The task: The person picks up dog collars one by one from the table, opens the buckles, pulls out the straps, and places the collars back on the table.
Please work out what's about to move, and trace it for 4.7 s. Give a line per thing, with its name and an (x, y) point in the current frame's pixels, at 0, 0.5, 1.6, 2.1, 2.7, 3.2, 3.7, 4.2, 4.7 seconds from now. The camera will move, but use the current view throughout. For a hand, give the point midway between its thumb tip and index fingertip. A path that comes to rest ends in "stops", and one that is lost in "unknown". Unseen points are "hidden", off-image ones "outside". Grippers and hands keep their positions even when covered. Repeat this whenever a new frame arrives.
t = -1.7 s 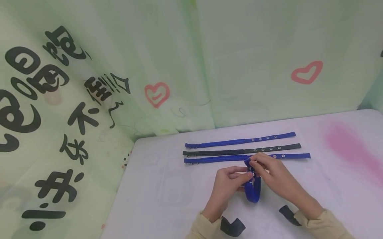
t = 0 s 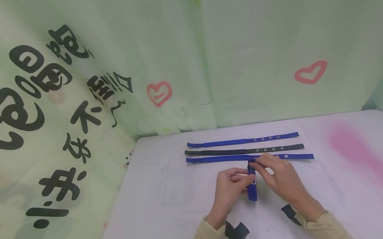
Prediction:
blue dog collar: (253, 194) (255, 195) (257, 198) (258, 203) (255, 202) (252, 202) (249, 201) (248, 199) (247, 193)
left hand: (257, 173) (258, 174) (259, 173) (259, 173) (254, 173) (246, 169) (240, 166) (238, 165) (229, 161)

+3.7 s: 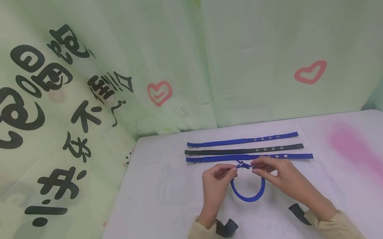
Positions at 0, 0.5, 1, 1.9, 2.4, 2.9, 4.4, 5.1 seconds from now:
blue dog collar: (249, 200) (248, 199) (247, 193) (250, 191) (251, 190) (253, 188) (254, 210) (254, 212)
left hand: (240, 165) (238, 164) (228, 161) (222, 160) (223, 160) (221, 159) (227, 163) (224, 161)
right hand: (256, 168) (256, 168) (260, 168) (267, 167) (269, 166) (273, 164) (234, 173) (229, 183)

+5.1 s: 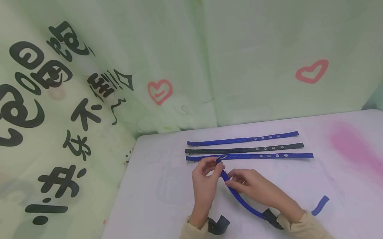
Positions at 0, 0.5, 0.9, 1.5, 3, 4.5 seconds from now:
blue dog collar: (254, 211) (253, 208) (249, 199) (242, 185) (234, 171) (244, 168)
left hand: (225, 160) (220, 158) (211, 155) (197, 151) (181, 156) (196, 164)
right hand: (230, 182) (231, 182) (235, 185) (245, 186) (280, 179) (296, 163)

